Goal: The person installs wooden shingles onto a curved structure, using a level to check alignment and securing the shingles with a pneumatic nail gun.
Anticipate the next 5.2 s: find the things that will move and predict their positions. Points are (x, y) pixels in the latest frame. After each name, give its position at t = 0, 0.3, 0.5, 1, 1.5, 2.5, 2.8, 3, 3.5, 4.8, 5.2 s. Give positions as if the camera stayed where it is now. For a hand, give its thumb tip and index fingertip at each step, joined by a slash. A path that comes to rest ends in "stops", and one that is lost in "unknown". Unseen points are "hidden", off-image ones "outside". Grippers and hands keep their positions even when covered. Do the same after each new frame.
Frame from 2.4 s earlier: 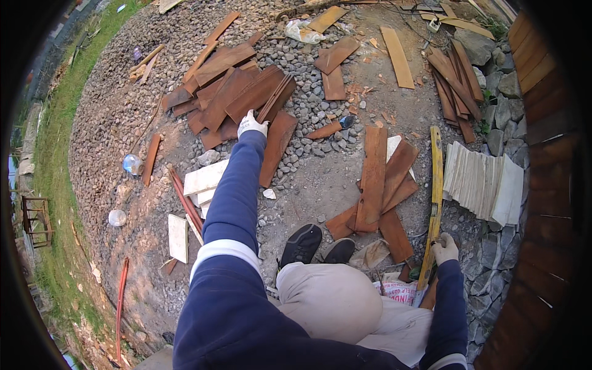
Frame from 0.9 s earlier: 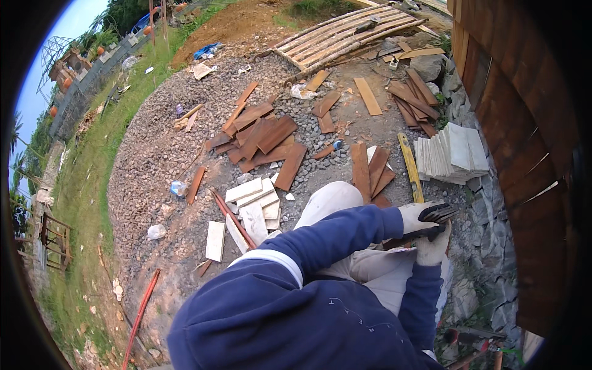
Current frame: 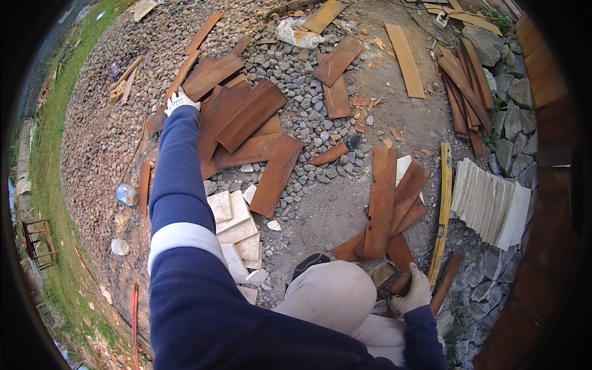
stack of dark grey-brown shingles: (398, 282) (400, 282) (399, 281) (390, 234) (465, 341) (424, 367) (424, 366) (436, 368) (428, 312) (444, 339) (445, 334)
stack of orange-brown shingles: (213, 76) (221, 75) (216, 74) (336, 105) (362, 149) (394, 218) (394, 218) (394, 218) (367, 195) (447, 339) (441, 334)
left hand: (201, 102)/(180, 86) (207, 103)/(187, 83) (207, 101)/(183, 83) (321, 165)/(298, 139) (479, 345)/(467, 337) (436, 365)/(441, 356) (424, 368)/(431, 350) outside/(452, 356) (363, 195)/(347, 176) (444, 340)/(452, 322) (441, 336)/(449, 321)
right hand: (395, 298)/(414, 267) (397, 294)/(417, 263) (400, 287)/(420, 259) (420, 257)/(435, 234) (459, 357)/(475, 336) outside outside outside/(446, 352) (420, 327)/(437, 308) (443, 345)/(467, 333) (448, 340)/(471, 325)

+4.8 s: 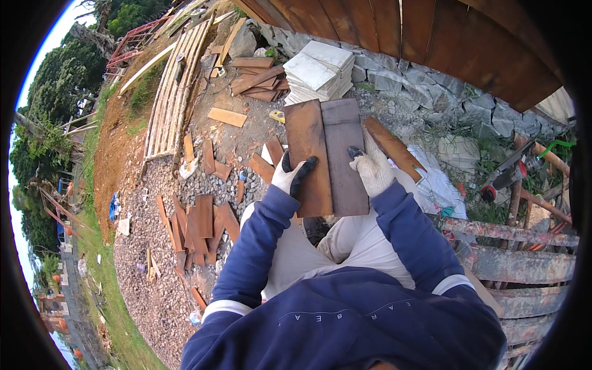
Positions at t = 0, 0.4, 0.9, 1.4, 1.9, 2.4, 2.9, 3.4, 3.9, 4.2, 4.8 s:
stack of dark grey-brown shingles: (346, 157) (345, 157) (346, 156) (345, 157) (350, 157) (348, 162) (353, 161) (346, 161) (317, 168) (323, 168) (335, 162)
stack of orange-brown shingles: (309, 158) (310, 165) (309, 164) (309, 161) (311, 164) (313, 168) (323, 160) (227, 146) (221, 247) stops
bundle of reddish-brown shingles: (230, 222) (230, 222) (230, 222) (230, 222) (230, 222) (230, 222) (230, 222) (230, 222) (230, 222) (227, 220) (222, 180)
left hand: (313, 161)/(309, 150) (313, 164)/(311, 154) (314, 164)/(311, 152) (313, 160)/(311, 149) (317, 160)/(316, 149) (320, 158)/(320, 150) (329, 152)/(324, 143) (240, 154)/(226, 153) (222, 247)/(211, 249) (240, 226)/(223, 227) (223, 182)/(223, 181)
right hand: (359, 160)/(362, 126) (356, 153)/(356, 122) (357, 154)/(358, 121) (358, 155)/(357, 123) (357, 151)/(357, 126) (360, 153)/(353, 132) (368, 147)/(361, 138) (371, 148)/(367, 125) (355, 163)/(349, 135) (361, 168)/(355, 135) (358, 173)/(356, 133)

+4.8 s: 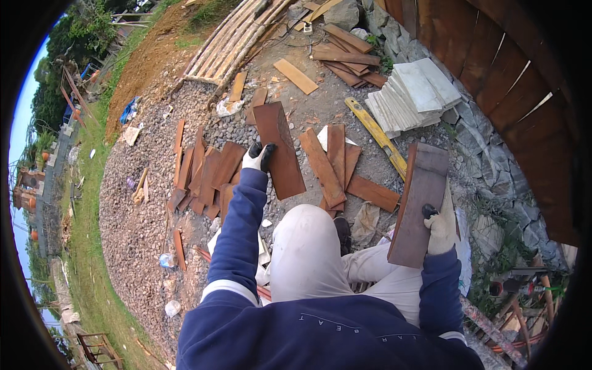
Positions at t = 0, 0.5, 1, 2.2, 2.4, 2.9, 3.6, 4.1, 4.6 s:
stack of dark grey-brown shingles: (419, 204) (409, 187) (409, 181) (423, 183) (417, 185) (370, 158) (294, 157) stops
bundle of reddish-brown shingles: (279, 150) (420, 200) (411, 205) (405, 187) (378, 175) (336, 191) (408, 203) (405, 201) (394, 197)
left hand: (272, 149)/(270, 146) (396, 177)/(395, 170) (396, 178)/(393, 174) (379, 163)/(384, 157) (361, 148)/(382, 154) (347, 159)/(384, 158) (404, 174)/(413, 180) (393, 166)/(398, 174) (402, 172)/(399, 177)
right hand: (426, 223)/(441, 182) (441, 218)/(457, 179) (436, 214)/(455, 175) (443, 203)/(455, 176) (437, 202)/(447, 176) (383, 173)/(381, 153) (415, 179)/(425, 151) (437, 166)/(433, 157) (441, 174)/(439, 164)

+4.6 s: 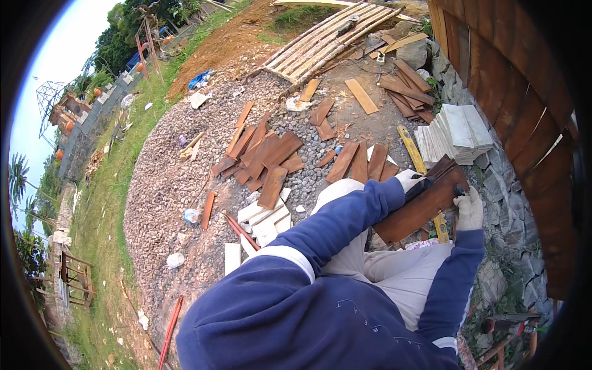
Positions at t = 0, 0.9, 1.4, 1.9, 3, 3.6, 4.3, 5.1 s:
bundle of reddish-brown shingles: (421, 199) (410, 189) (405, 179) (401, 173) (402, 154) (394, 154) (426, 200) (424, 203)
single brown wooden shingle: hidden (423, 211) (423, 205) (414, 210) (454, 269) outside outside outside
left hand: (431, 180)/(428, 188) (426, 179)/(430, 175) (411, 155)/(410, 146) (412, 147)/(403, 145) (376, 112)/(384, 116) (377, 108)/(386, 111) (431, 158)/(442, 165) (434, 175)/(438, 172)
right hand: (462, 195)/(462, 188) (455, 200)/(455, 190) (458, 198)/(459, 189) (426, 210)/(426, 194) (446, 285)/(463, 271) outside (460, 227)/(471, 212) (453, 203)/(457, 198)

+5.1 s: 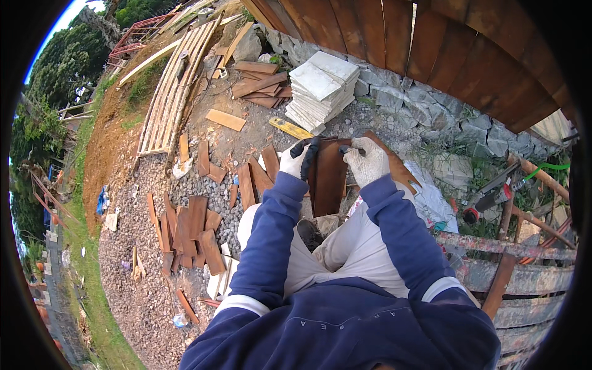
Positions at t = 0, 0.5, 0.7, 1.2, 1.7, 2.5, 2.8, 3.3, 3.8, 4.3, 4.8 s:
bundle of reddish-brown shingles: (324, 176) (314, 181) (302, 166) (279, 154) (265, 146) (280, 117) (282, 119) (283, 130) (348, 149) (326, 140) (302, 163)
single brown wooden shingle: hidden (325, 184) (319, 200) (375, 199) (347, 194) (345, 159) (424, 141) (531, 284) (531, 274) stops
left hand: (313, 146)/(316, 140) (314, 142)/(316, 141) (286, 130)/(287, 133) (223, 141)/(237, 130) (208, 144)/(221, 128) (244, 149)/(252, 139) (236, 143)/(244, 133) (243, 129)/(245, 125) (302, 127)/(310, 117) (310, 135)/(320, 116) (286, 132)/(300, 126)
right hand: (350, 153)/(351, 146) (342, 163)/(338, 154) (335, 196)/(330, 184) (415, 222)/(416, 206) (373, 235)/(372, 218) (362, 226)/(369, 188) (456, 210)/(442, 186) (519, 313)/(520, 308) (431, 201)/(459, 158) (338, 192)/(348, 142) (403, 219)/(437, 173)

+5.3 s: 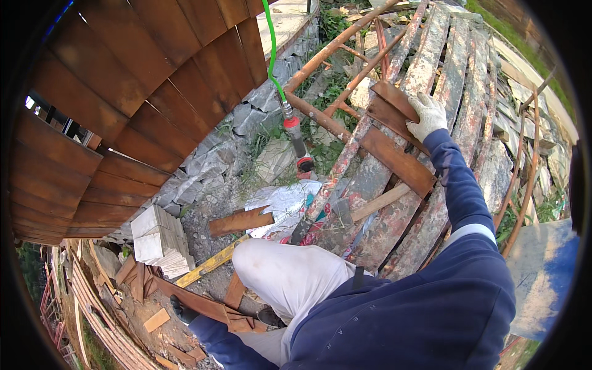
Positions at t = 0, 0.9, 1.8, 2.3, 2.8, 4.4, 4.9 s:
bundle of reddish-brown shingles: (191, 302) (181, 301) (267, 357) (258, 314) (281, 318) hidden hidden
yellow spirit level: (212, 264) (212, 264) (212, 264) (212, 264) (203, 270) (288, 157) (421, 144)
left hand: (177, 304)/(170, 295) (168, 315)/(165, 308) outside/(250, 368) (251, 320)/(239, 315) (271, 324)/(264, 319) unknown
right hand: (415, 120)/(414, 95) (313, 221)/(298, 210) (312, 242)/(299, 223) (304, 240)/(295, 221) (248, 253)/(238, 242) (445, 187)/(427, 150) (486, 232)/(494, 201)

